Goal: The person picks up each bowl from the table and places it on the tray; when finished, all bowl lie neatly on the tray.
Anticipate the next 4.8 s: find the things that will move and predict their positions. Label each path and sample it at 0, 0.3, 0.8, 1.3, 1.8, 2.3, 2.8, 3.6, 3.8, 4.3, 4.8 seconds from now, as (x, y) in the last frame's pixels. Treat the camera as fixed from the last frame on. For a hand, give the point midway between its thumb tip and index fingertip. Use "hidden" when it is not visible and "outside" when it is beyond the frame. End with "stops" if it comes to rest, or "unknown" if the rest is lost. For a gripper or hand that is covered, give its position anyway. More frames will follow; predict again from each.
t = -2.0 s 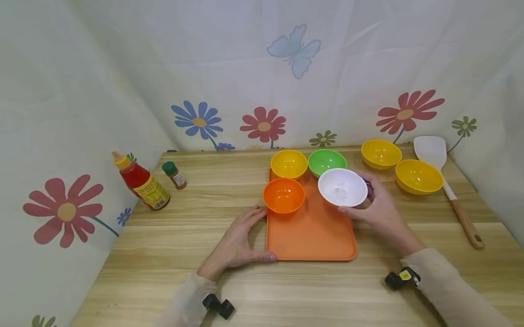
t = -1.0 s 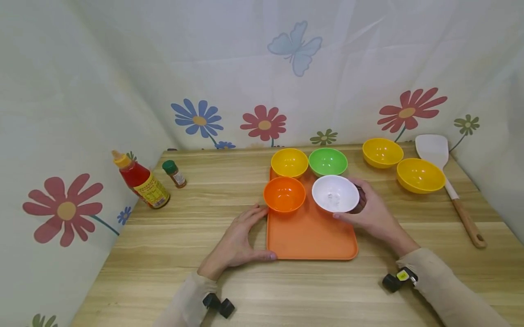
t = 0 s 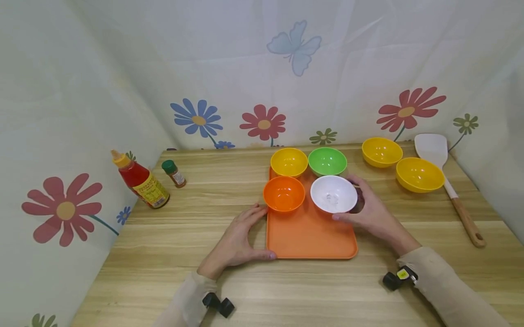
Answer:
yellow bowl: (420, 175) (420, 175) (420, 175) (420, 175) (420, 175) (420, 175) (420, 175) (419, 175) (419, 173) (413, 162) (389, 161)
right hand: (332, 194) (340, 185) (370, 159) (407, 149) (423, 156) (419, 168) (416, 174) (413, 174) (413, 172) (404, 160) (382, 161)

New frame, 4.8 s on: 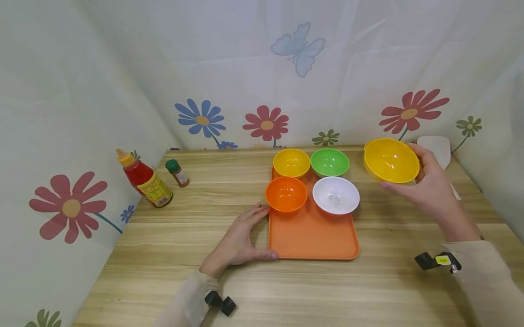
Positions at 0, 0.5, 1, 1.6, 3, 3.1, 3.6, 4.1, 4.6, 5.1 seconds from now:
yellow bowl: (391, 162) (363, 168) (332, 186) (305, 205) (289, 236) stops
right hand: (385, 162) (356, 170) (327, 187) (303, 204) (287, 236) (286, 236) (287, 236) (299, 217) (318, 192) (351, 161)

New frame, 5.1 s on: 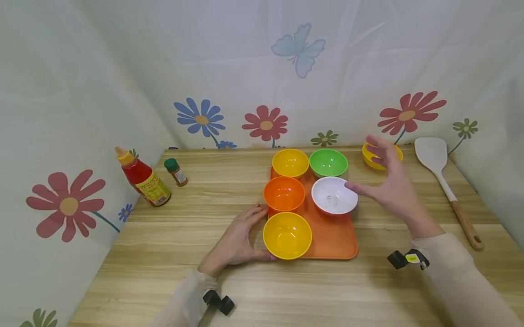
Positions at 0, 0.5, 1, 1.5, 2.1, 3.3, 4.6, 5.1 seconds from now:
right hand: (350, 161) (371, 143) (379, 142) (385, 141) (383, 148) (375, 153) (372, 150) (367, 154)

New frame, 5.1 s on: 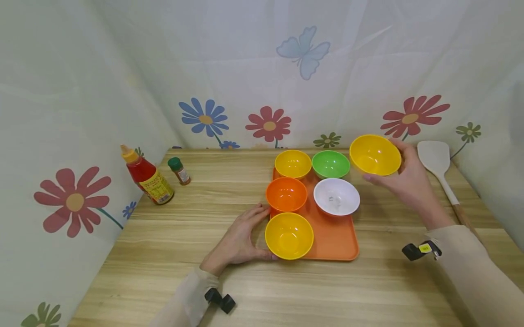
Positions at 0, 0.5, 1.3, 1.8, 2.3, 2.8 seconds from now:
yellow bowl: (375, 156) (367, 177) (352, 214) (347, 224) (344, 234) (342, 238)
right hand: (370, 156) (361, 178) (347, 214) (343, 222) (340, 234) (337, 238)

